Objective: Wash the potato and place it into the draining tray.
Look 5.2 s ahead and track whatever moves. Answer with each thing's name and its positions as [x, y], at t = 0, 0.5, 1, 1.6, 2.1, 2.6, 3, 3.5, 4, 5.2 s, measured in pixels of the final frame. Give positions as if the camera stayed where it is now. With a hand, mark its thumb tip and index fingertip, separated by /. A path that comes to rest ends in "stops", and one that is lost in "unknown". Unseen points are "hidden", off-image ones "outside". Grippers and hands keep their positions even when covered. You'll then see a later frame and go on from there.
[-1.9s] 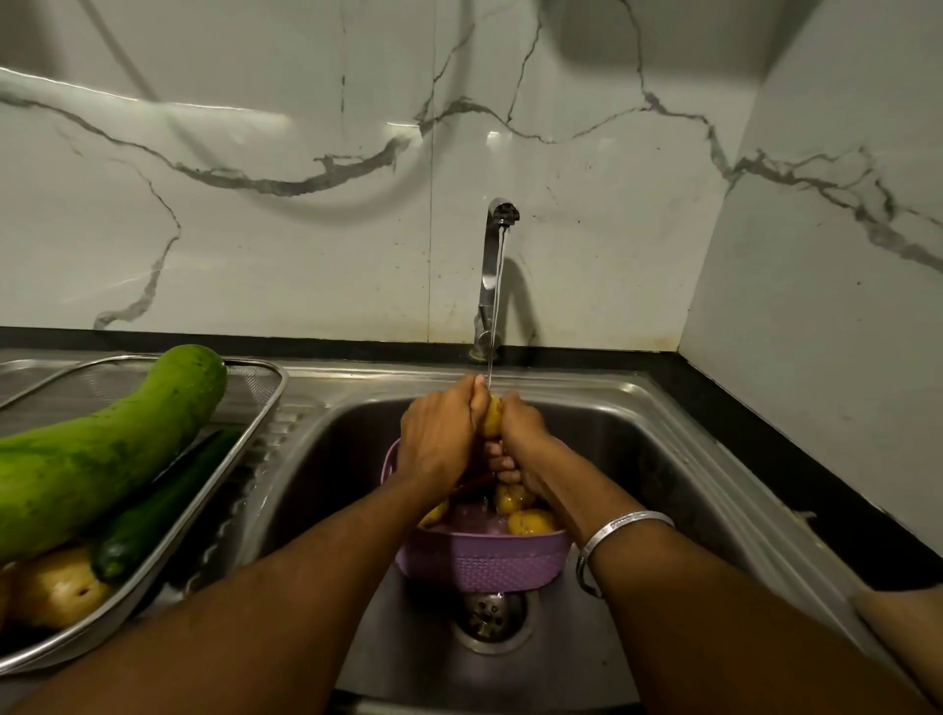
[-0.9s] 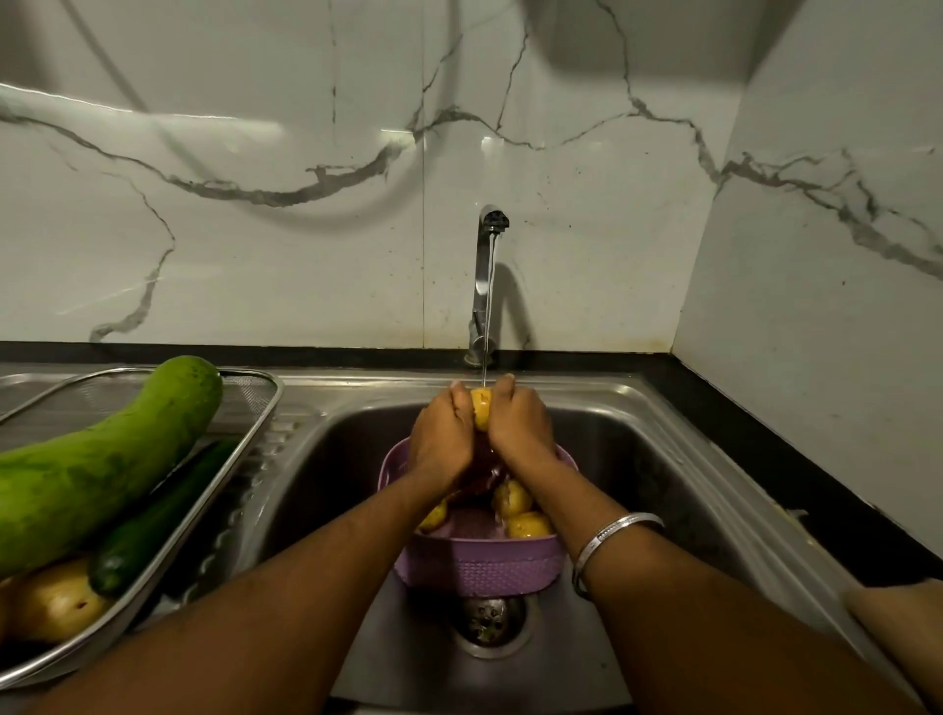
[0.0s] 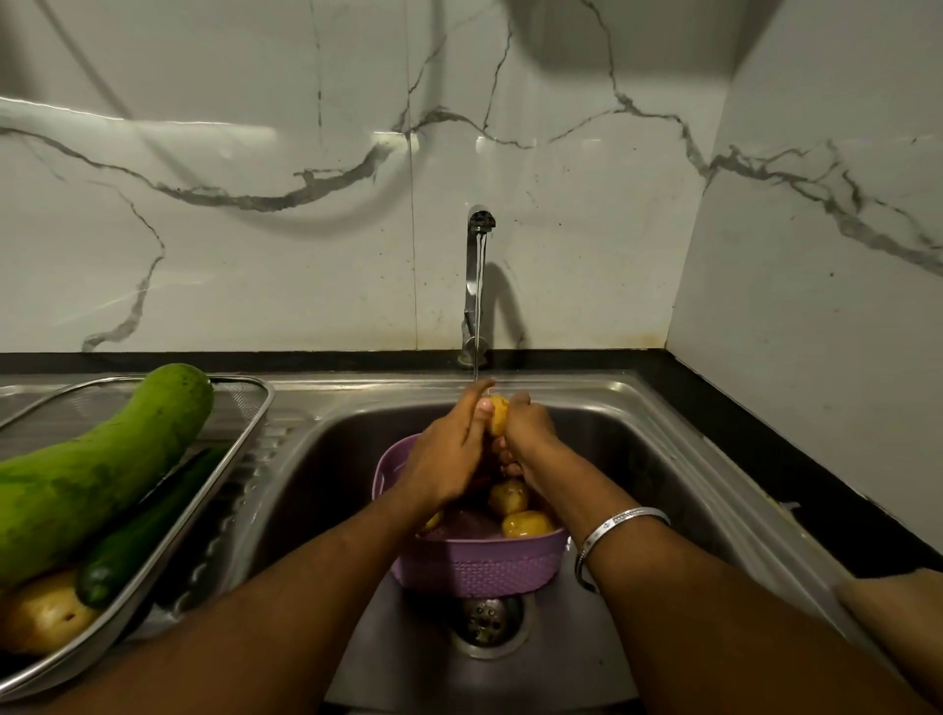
small yellow potato: [497, 414] [481, 428] [470, 421] hidden hidden [475, 398] [479, 408] [477, 408] hidden [492, 410]
left hand: [486, 401]/[494, 391] [465, 392]/[487, 453] [461, 382]/[490, 435] [462, 383]/[493, 421] [463, 386]/[493, 422] [462, 400]/[481, 420] [467, 381]/[496, 423] [453, 396]/[471, 408] [472, 372]/[489, 393] [477, 387]/[501, 406]
right hand: [522, 394]/[493, 428] [499, 378]/[494, 416] [480, 382]/[471, 397] [475, 383]/[471, 399] [476, 377]/[467, 397] [467, 383]/[469, 398] [487, 375]/[476, 404] [474, 399]/[473, 405] [480, 377]/[460, 398] [493, 390]/[475, 403]

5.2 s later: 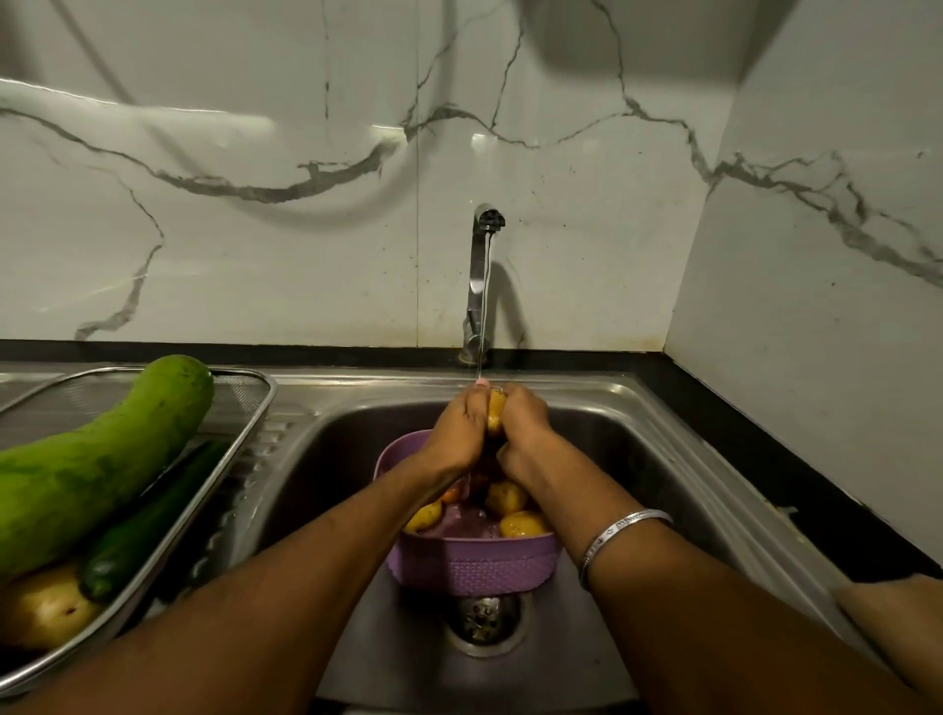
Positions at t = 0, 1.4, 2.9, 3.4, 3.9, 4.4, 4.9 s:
small yellow potato: [494, 410] [490, 423] hidden hidden [473, 392] [486, 404] [481, 415]
left hand: [480, 386]/[504, 406] [480, 405]/[483, 399] [479, 375]/[488, 380] [474, 377]/[484, 399] [460, 365]/[478, 391] [480, 386]/[486, 404] [484, 406]/[478, 426]
right hand: [495, 390]/[476, 403] [493, 410]/[486, 407] [493, 366]/[482, 388] [492, 365]/[484, 392] [485, 368]/[473, 390] [500, 382]/[476, 416] [488, 379]/[478, 409]

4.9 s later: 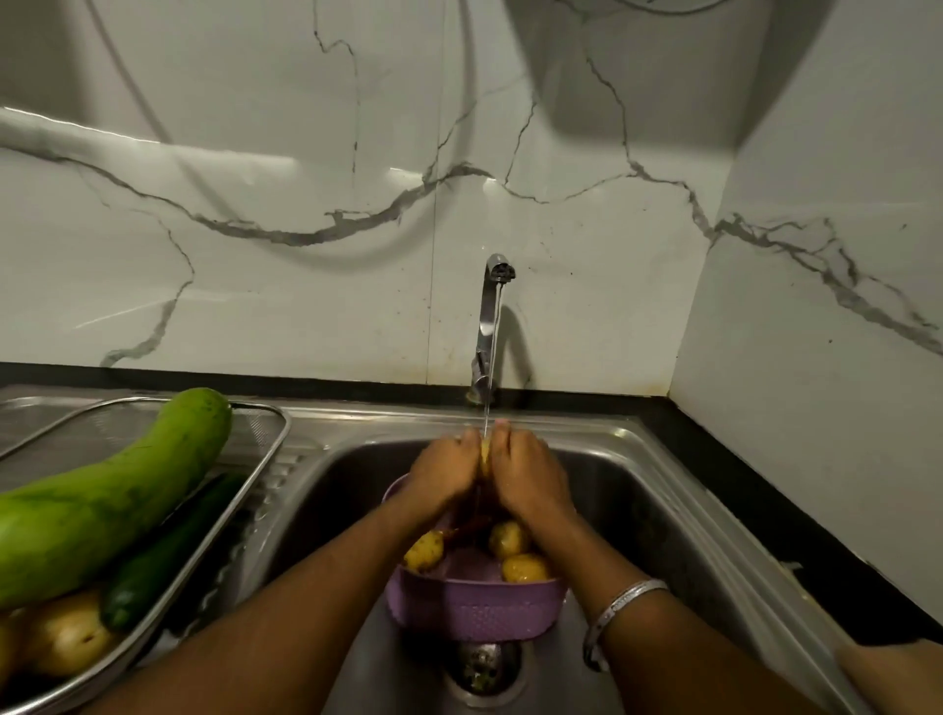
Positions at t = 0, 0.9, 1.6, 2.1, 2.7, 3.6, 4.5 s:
small yellow potato: [485, 457] [271, 412] hidden hidden hidden hidden hidden
oval yellow potato: [526, 569] hidden [483, 554] [490, 461] [488, 467] [483, 457] [480, 458]
left hand: [488, 448]/[481, 468] [281, 452]/[293, 395] [217, 367]/[221, 349] [474, 455]/[492, 461] [466, 451]/[488, 454] [468, 448]/[471, 429] [482, 432]/[480, 435]
right hand: [493, 422]/[483, 451] [499, 570]/[496, 548] [484, 575]/[456, 550] [470, 442]/[471, 443] [481, 449]/[484, 441] [483, 440]/[481, 418] [490, 431]/[481, 435]

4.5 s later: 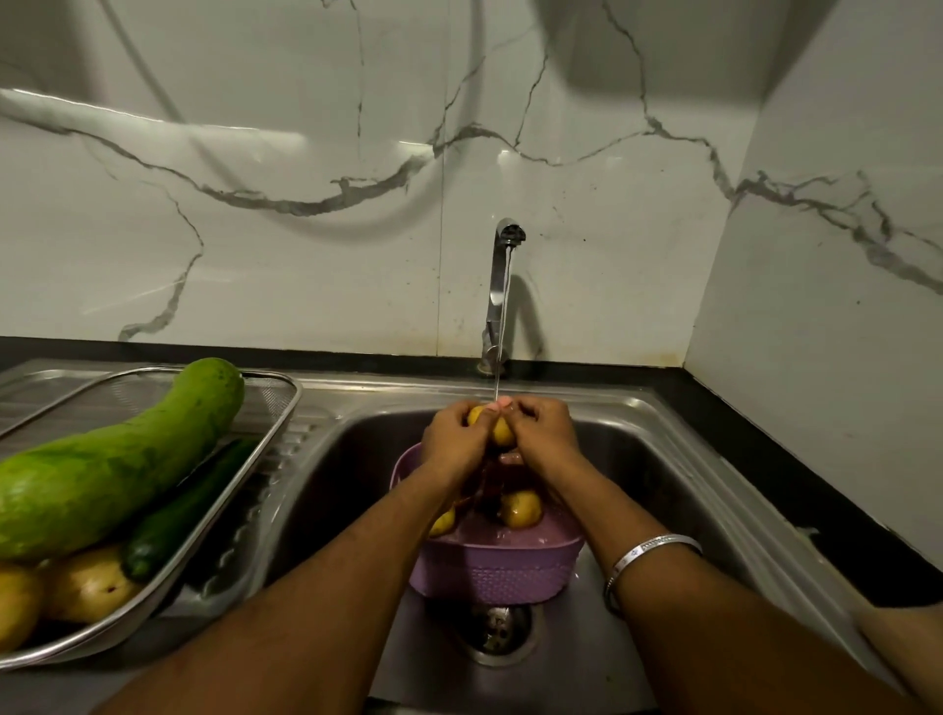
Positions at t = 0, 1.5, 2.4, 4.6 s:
left hand: [495, 398]/[493, 403] [513, 432]/[511, 405] [489, 420]/[497, 419] [483, 408]/[496, 440]
right hand: [503, 398]/[495, 402] [508, 401]/[509, 406] [528, 407]/[517, 425] [478, 412]/[470, 425]

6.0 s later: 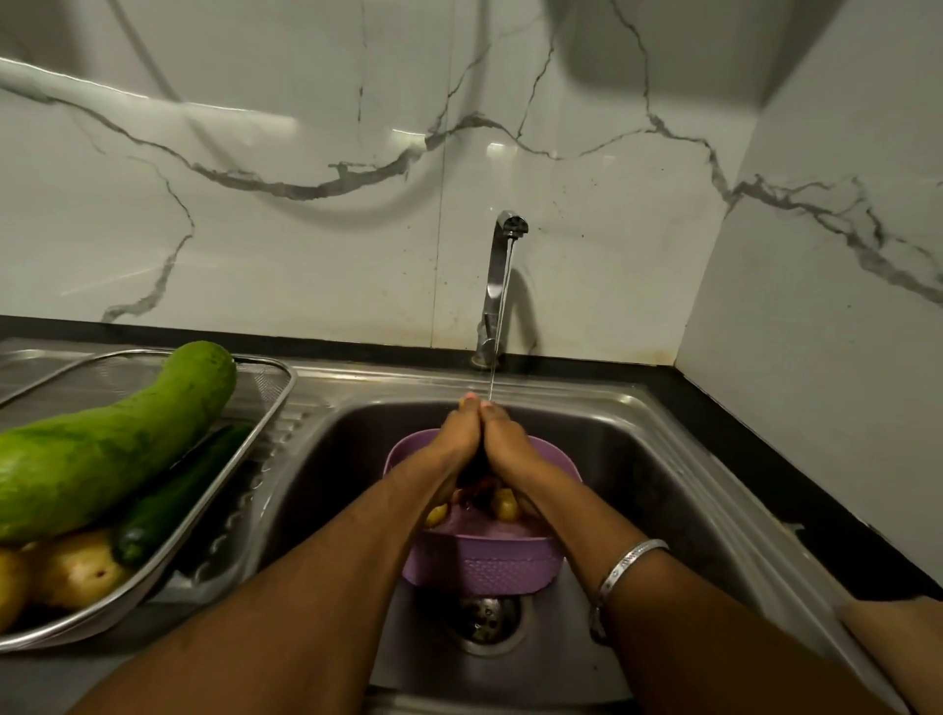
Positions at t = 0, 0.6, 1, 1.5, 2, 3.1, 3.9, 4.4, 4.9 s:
oval yellow potato: hidden [512, 447] [487, 404] [498, 427] [476, 403] [494, 401] [480, 445] [497, 440] [483, 427]
left hand: [474, 405]/[486, 434] [503, 407]/[514, 424] [481, 400]/[492, 397] [470, 390]/[484, 408] [489, 378]/[487, 403] [501, 398]/[501, 387] [477, 411]/[493, 448] [492, 405]/[517, 443] [472, 395]/[493, 422]
right hand: [478, 407]/[463, 415] [522, 398]/[497, 427] [497, 400]/[489, 406] [494, 425]/[497, 395] [507, 378]/[496, 405] [507, 401]/[489, 431] [486, 408]/[480, 427] [503, 372]/[496, 397] [488, 391]/[465, 428]

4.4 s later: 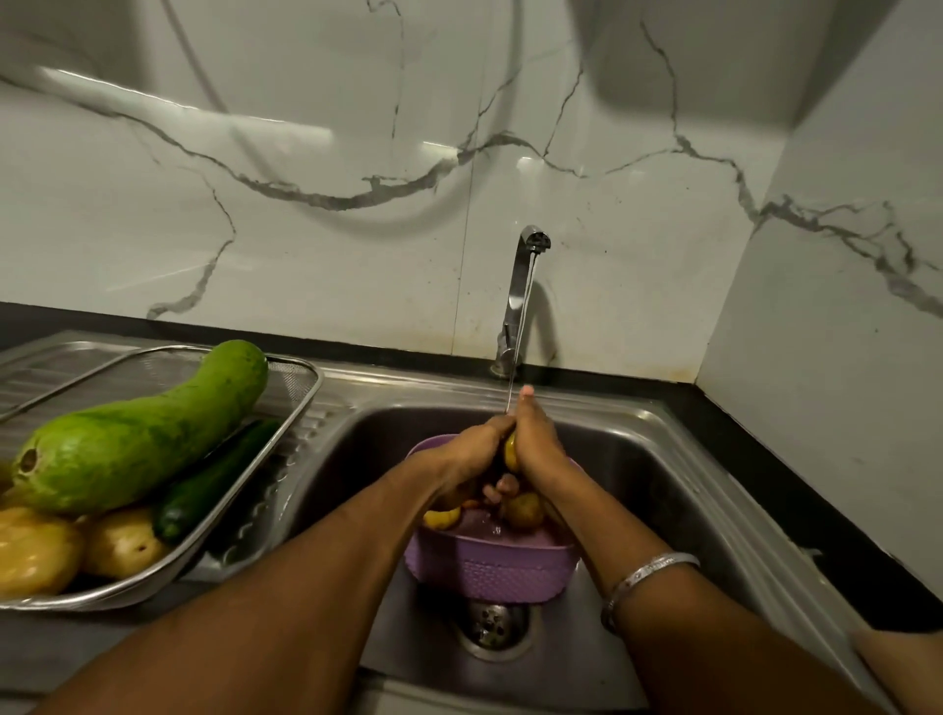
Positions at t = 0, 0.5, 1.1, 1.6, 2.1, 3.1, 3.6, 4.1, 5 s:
oval yellow potato: [513, 450] [499, 435] [504, 427] [508, 441] [496, 421] [511, 425] [511, 419] [528, 429] [509, 440]
left hand: [509, 414]/[532, 453] [490, 404]/[509, 432] [512, 397]/[515, 416] [492, 407]/[510, 439] [478, 410]/[475, 422] [493, 393]/[496, 378] [513, 395]/[505, 411] [516, 409]/[532, 430] [507, 399]/[507, 430]
right hand: [521, 383]/[513, 407] [505, 400]/[482, 436] [518, 409]/[511, 438] [503, 414]/[505, 436] [504, 438]/[489, 427] [530, 419]/[505, 435] [533, 394]/[508, 422] [555, 415]/[539, 428] [532, 420]/[514, 440]

